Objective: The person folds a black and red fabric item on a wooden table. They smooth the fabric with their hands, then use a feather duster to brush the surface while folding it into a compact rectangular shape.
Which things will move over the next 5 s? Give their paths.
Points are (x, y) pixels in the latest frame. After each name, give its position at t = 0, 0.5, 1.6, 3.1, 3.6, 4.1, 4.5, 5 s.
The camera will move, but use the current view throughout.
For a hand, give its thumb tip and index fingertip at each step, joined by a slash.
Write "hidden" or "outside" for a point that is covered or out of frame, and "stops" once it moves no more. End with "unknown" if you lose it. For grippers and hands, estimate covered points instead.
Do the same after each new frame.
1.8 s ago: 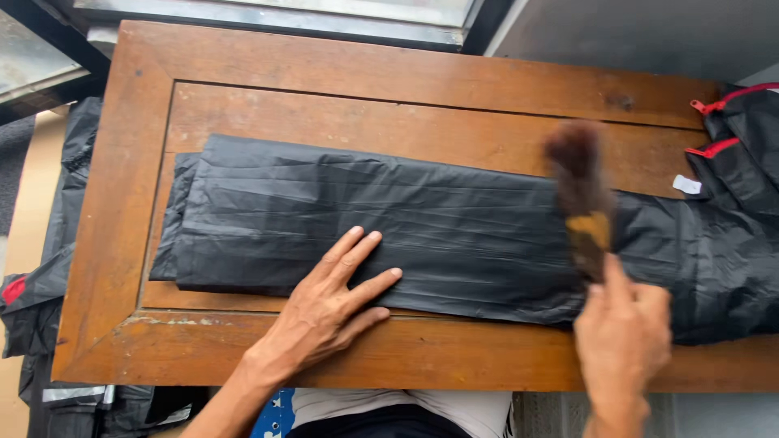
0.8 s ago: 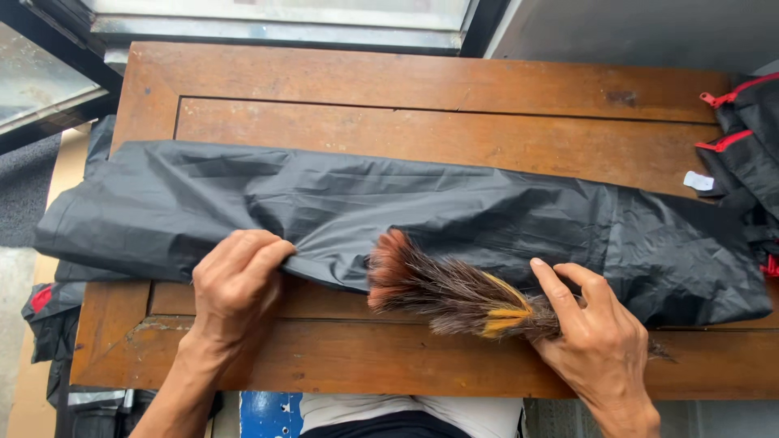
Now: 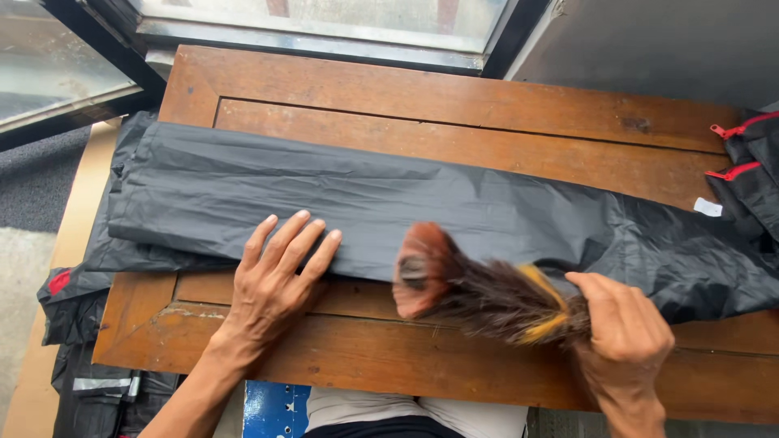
black rain pants with red stripe: (426, 209) (424, 213) (364, 267) (321, 227) (329, 229) (354, 226) (363, 224) (339, 206)
brown feather duster: (517, 304) (505, 303) (654, 214) (468, 234) (640, 247) (590, 254) (530, 245) (531, 227)
left hand: (321, 259)/(337, 237) (296, 236)/(313, 233) (287, 189)/(268, 189) (442, 191)/(440, 189) (472, 184)/(465, 182) (498, 186)/(489, 180) (488, 182)/(497, 166) (452, 162)/(447, 163)
right hand: (563, 296)/(574, 273) (598, 300)/(561, 272) (619, 285)/(657, 267) (487, 300)/(491, 265) (619, 302)/(634, 272) (596, 317)/(609, 281) (539, 306)/(545, 269) (523, 292)/(534, 258)

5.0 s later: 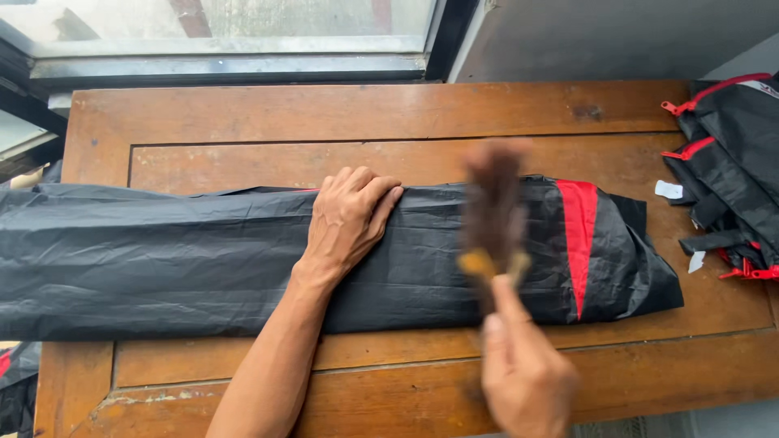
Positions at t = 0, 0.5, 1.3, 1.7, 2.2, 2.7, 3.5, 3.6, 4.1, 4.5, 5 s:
black rain pants with red stripe: (280, 258) (277, 263) (298, 259) (363, 250) (347, 257) (366, 248) (401, 249) (344, 252) (336, 265) (301, 282) (299, 228)
brown feather duster: (493, 249) (551, 234) (436, 251) (589, 230) (397, 248) (424, 232) (356, 254) (413, 239) (383, 219) (336, 279) (300, 225)
left hand: (399, 189)/(395, 190) (387, 188)/(382, 191) (379, 193)/(374, 195) (363, 187)/(357, 185) (346, 187)/(346, 181) (351, 182)/(344, 181) (319, 189)/(334, 147) (329, 176)/(333, 147) (328, 170)/(321, 140) (330, 163)/(326, 144) (348, 316)/(320, 252)
right hand: (493, 321)/(499, 283) (542, 296)/(549, 255) (461, 310)/(455, 275) (577, 286)/(582, 253) (427, 304)/(423, 264) (438, 297)/(439, 258) (376, 313)/(373, 273) (435, 296)/(434, 255) (394, 281)/(397, 238) (350, 237)/(359, 229) (368, 218)/(370, 190)

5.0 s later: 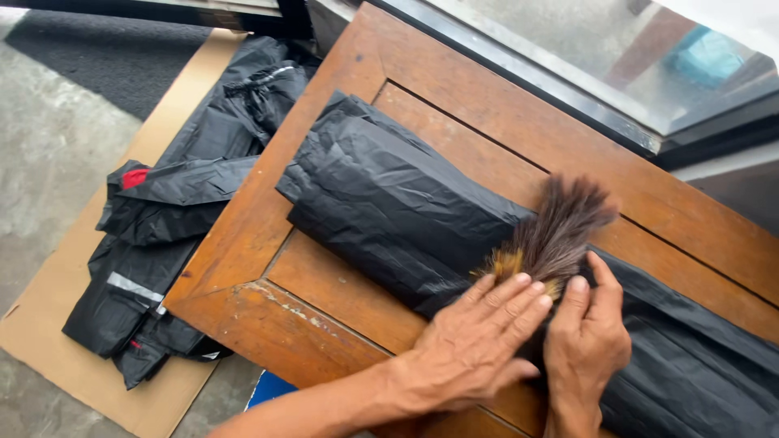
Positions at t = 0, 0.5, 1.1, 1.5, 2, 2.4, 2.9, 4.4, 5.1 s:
black rain pants with red stripe: (493, 243) (528, 277) (522, 284) (533, 318) (544, 311) (620, 361) (576, 334) (525, 317) (520, 335)
brown feather duster: (536, 258) (398, 158) (372, 164) (495, 317) (537, 317) (596, 386) (569, 354) outside outside
left hand: (531, 369)/(549, 299) (388, 220)/(423, 177) (356, 214)/(384, 166) (449, 351)/(489, 329) (454, 340)/(499, 306) (584, 287)/(617, 267) (553, 280)/(552, 253) (539, 254)/(515, 232) (522, 306)/(499, 253)
right hand: (583, 284)/(595, 258) (554, 279)/(577, 255) (553, 280)/(572, 258) (564, 288)/(581, 266) (574, 307)/(585, 279) (499, 390)/(567, 360) (445, 404)/(463, 389) outside (645, 387)/(694, 333)

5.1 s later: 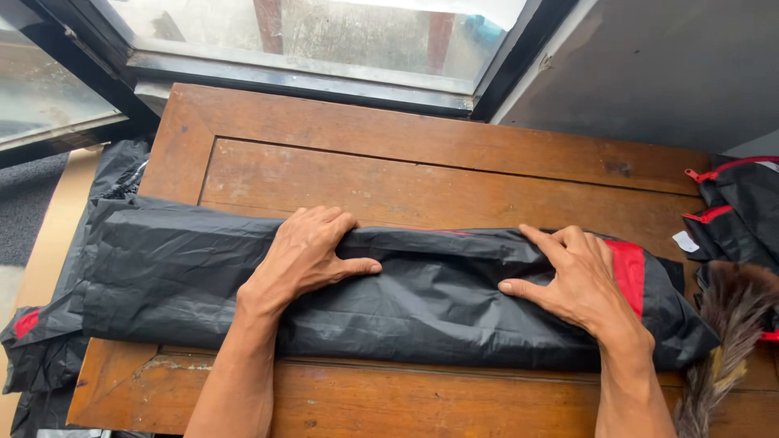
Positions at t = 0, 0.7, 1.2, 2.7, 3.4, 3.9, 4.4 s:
black rain pants with red stripe: (396, 292) (397, 259) (405, 255) (420, 262) (424, 265) (316, 269) (320, 274)
left hand: (378, 267)/(347, 235) (287, 246)/(308, 264) (347, 280)/(377, 266) (513, 347)/(515, 264) (512, 352)/(523, 299) (401, 327)/(412, 266) outside
right hand: (505, 286)/(522, 230) (604, 281)/(595, 273) (556, 333)/(536, 328) (637, 327)/(657, 313) (552, 330)/(599, 339) (413, 335)/(417, 271) (390, 351)/(409, 275)

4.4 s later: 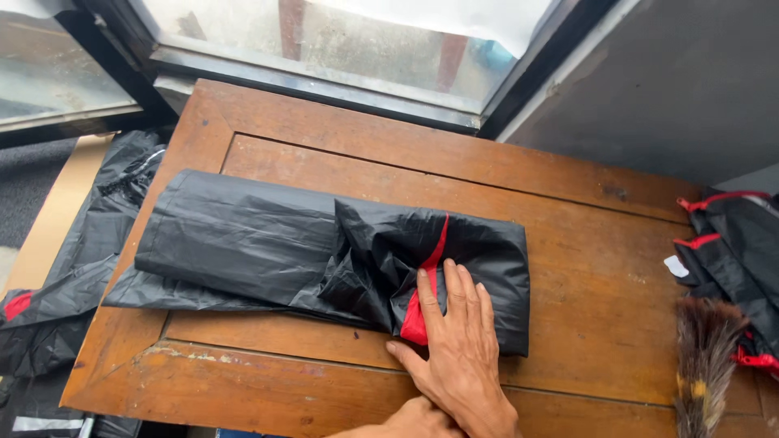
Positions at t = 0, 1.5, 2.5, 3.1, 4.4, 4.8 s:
black rain pants with red stripe: (335, 262) (392, 267) stops
brown feather duster: (702, 377) (702, 377) (475, 298) (470, 284) (585, 281) (516, 244)
left hand: (443, 437)/outside (470, 284)/(472, 224) (452, 293)/(455, 219) (444, 300)/(444, 223) (453, 315)/(446, 213) (452, 321)/(437, 207)
right hand: (396, 344)/(422, 270) (511, 306)/(531, 262) (482, 364)/(487, 322) (448, 345)/(467, 298) (593, 362)/(597, 330) (548, 321)/(540, 282)

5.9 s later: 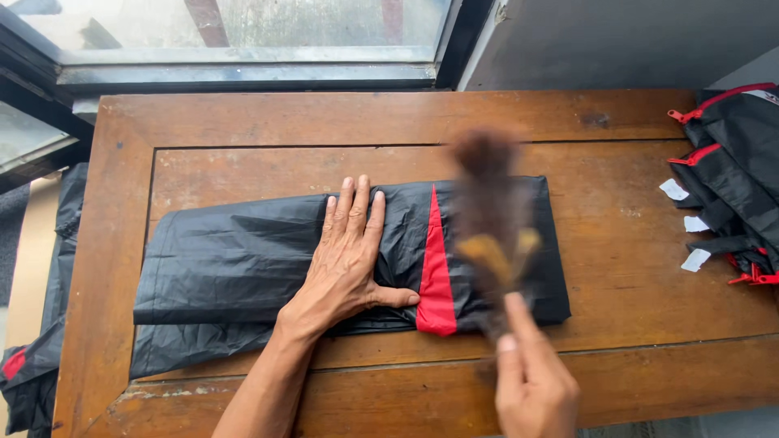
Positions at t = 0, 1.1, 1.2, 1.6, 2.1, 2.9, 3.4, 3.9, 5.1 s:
black rain pants with red stripe: (351, 265) (346, 263) (349, 262) (348, 265) (350, 268) (347, 271) (314, 277) (301, 271) (409, 253)
brown feather duster: (495, 243) (400, 247) (411, 245) (398, 251) (480, 227) (386, 255) (343, 263) (323, 270) (449, 152)
left hand: (419, 304)/(380, 196) (404, 309)/(378, 198) (413, 308)/(379, 197) (405, 304)/(369, 211) (417, 309)/(370, 195) (294, 357)/(226, 336) (164, 326)/(84, 356) (251, 299)/(236, 282) (462, 310)/(469, 263)
right hand: (509, 342)/(512, 302) (420, 342)/(415, 293) (444, 336)/(442, 291) (421, 340)/(419, 291) (471, 313)/(481, 273) (408, 338)/(397, 295) (366, 346)/(356, 299) (367, 351)/(351, 300) (497, 306)/(481, 275)

